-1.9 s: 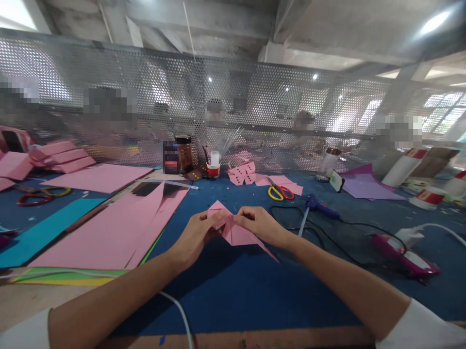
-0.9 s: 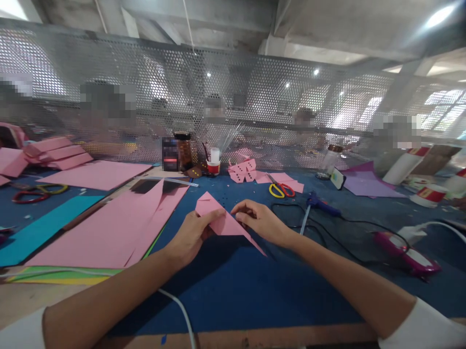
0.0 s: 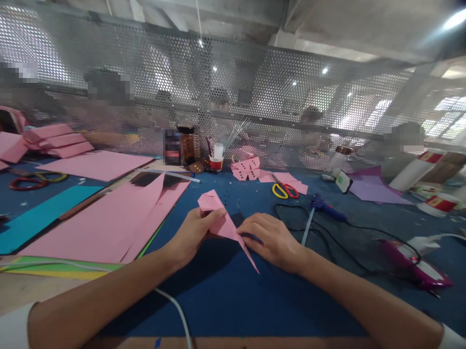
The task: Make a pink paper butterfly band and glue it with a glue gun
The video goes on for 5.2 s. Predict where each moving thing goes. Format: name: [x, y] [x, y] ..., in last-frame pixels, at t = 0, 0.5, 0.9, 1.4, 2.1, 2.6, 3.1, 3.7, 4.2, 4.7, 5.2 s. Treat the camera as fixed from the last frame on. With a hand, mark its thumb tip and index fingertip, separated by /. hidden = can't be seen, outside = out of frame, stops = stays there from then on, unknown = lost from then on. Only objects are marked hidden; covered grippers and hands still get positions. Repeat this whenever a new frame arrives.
folded pink paper glasses shape: [220, 216] [219, 216] [219, 215] [220, 215] [224, 217] [226, 220] [227, 223] [222, 215] stops
left hand: [228, 210]/[226, 219] [229, 212]/[225, 221] [229, 212]/[227, 222] [230, 214]/[228, 224] [231, 221]/[230, 228] [234, 226]/[230, 233] [237, 230]/[228, 238] [230, 219]/[228, 226] [232, 218]/[230, 228] [231, 218]/[230, 228] [230, 215]/[232, 222]
right hand: [244, 240]/[238, 235] [245, 238]/[239, 236] [240, 238]/[238, 236] [238, 232]/[239, 236] [239, 235]/[240, 238] [241, 239]/[241, 242] [242, 241]/[244, 244] [237, 234]/[238, 240] [236, 235]/[237, 243] [236, 235]/[238, 244] [239, 232]/[237, 242]

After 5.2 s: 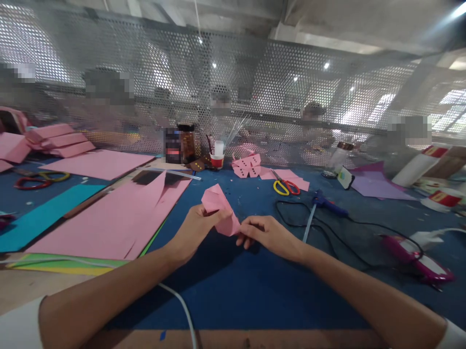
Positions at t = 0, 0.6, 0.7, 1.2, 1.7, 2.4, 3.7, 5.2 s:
right hand: [240, 229]/[238, 238] [238, 232]/[240, 238] [238, 233]/[240, 238] [239, 235]/[241, 239] [239, 234]/[241, 239] [238, 232]/[241, 238] [239, 227]/[243, 224] [240, 231]/[242, 230]

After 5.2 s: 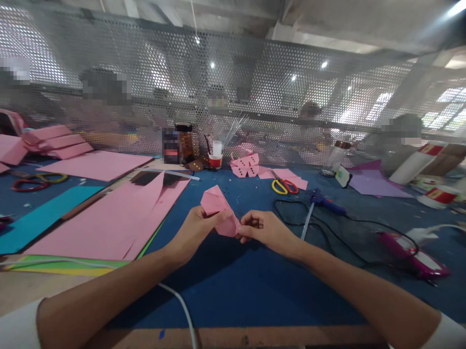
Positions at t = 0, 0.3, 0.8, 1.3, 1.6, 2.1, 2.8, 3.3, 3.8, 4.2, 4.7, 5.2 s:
folded pink paper glasses shape: [221, 211] [221, 210] [219, 210] [218, 211] [217, 211] [217, 212] [216, 212] [217, 212] [223, 212] [225, 214] [226, 216] [230, 218]
left hand: [231, 214]/[236, 219] [239, 228]/[234, 228] [236, 233]/[235, 227] [239, 233]/[241, 229] [238, 234]/[242, 228] [239, 233]/[241, 227] [232, 215]/[235, 222] [232, 212]/[235, 216] [220, 197]/[220, 199] [225, 204]/[222, 204] [226, 206]/[225, 207] [227, 211]/[224, 213]
right hand: [239, 230]/[241, 229] [240, 228]/[242, 228] [238, 227]/[240, 228] [237, 228]/[240, 230] [237, 229]/[240, 231] [239, 228]/[242, 230] [239, 226]/[239, 231] [241, 226]/[241, 230] [245, 223]/[246, 228] [247, 221]/[248, 225] [247, 218]/[246, 223] [250, 213]/[250, 218]

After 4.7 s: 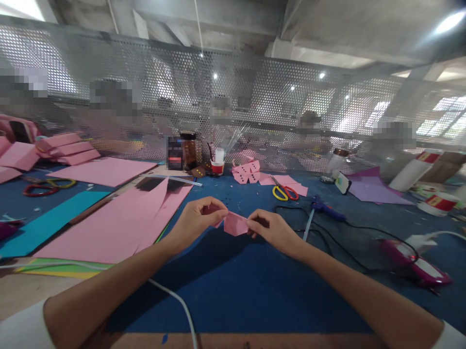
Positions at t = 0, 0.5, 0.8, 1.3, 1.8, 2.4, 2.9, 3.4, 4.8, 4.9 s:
folded pink paper glasses shape: [229, 221] [233, 224] [232, 224] [231, 228] [230, 229] [231, 233] [230, 236] [230, 234] [234, 244] [233, 243]
scissors with red and yellow handles: [283, 191] [283, 191] [283, 191] [283, 191] [283, 191] [283, 191] [283, 191] hidden [258, 211] [250, 217]
left hand: [229, 212]/[227, 213] [229, 216]/[227, 218] [229, 216]/[226, 219] [228, 219]/[222, 221] [230, 223]/[228, 217] [232, 225]/[235, 229] [229, 228]/[232, 230] [229, 227]/[232, 230] [229, 237]/[231, 238] [229, 237]/[231, 237]
right hand: [249, 223]/[248, 228] [252, 219]/[252, 223] [252, 217]/[252, 224] [253, 216]/[251, 225] [252, 218]/[250, 225] [252, 219]/[252, 225] [268, 195]/[266, 193] unknown

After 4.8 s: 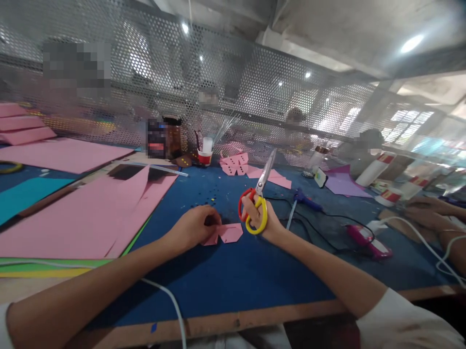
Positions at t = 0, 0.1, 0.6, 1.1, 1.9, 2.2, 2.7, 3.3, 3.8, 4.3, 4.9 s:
scissors with red and yellow handles: [258, 197] [249, 202] [257, 198] [254, 200] [245, 202] [244, 201] [251, 205] [251, 206] [247, 206] [247, 204] [243, 203]
right hand: [240, 200]/[243, 210] [238, 202]/[242, 212] [240, 203]/[242, 215] [240, 203]/[243, 219] [234, 209]/[237, 225] [233, 207]/[236, 224] [238, 212]/[243, 229] [237, 212]/[242, 228] [234, 212]/[240, 227] [235, 208]/[239, 223] [232, 210]/[237, 223]

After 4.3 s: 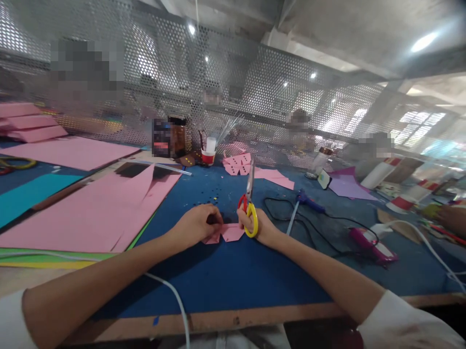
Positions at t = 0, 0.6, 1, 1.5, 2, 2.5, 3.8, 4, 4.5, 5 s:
folded pink paper glasses shape: [224, 232] [223, 233] [223, 232] [223, 234] [223, 232] [222, 216] [248, 225] [251, 225] [243, 208] [241, 212]
scissors with red and yellow handles: [248, 205] [245, 204] [252, 205] [256, 207] [265, 192] [271, 183] [280, 183] stops
left hand: [219, 227]/[221, 228] [218, 228]/[221, 227] [217, 228]/[220, 227] [220, 227]/[221, 228] [220, 224]/[222, 225] [221, 210]/[219, 211] [232, 224]/[236, 213] [233, 226]/[240, 210] [225, 217]/[229, 217] [223, 209]/[226, 208]

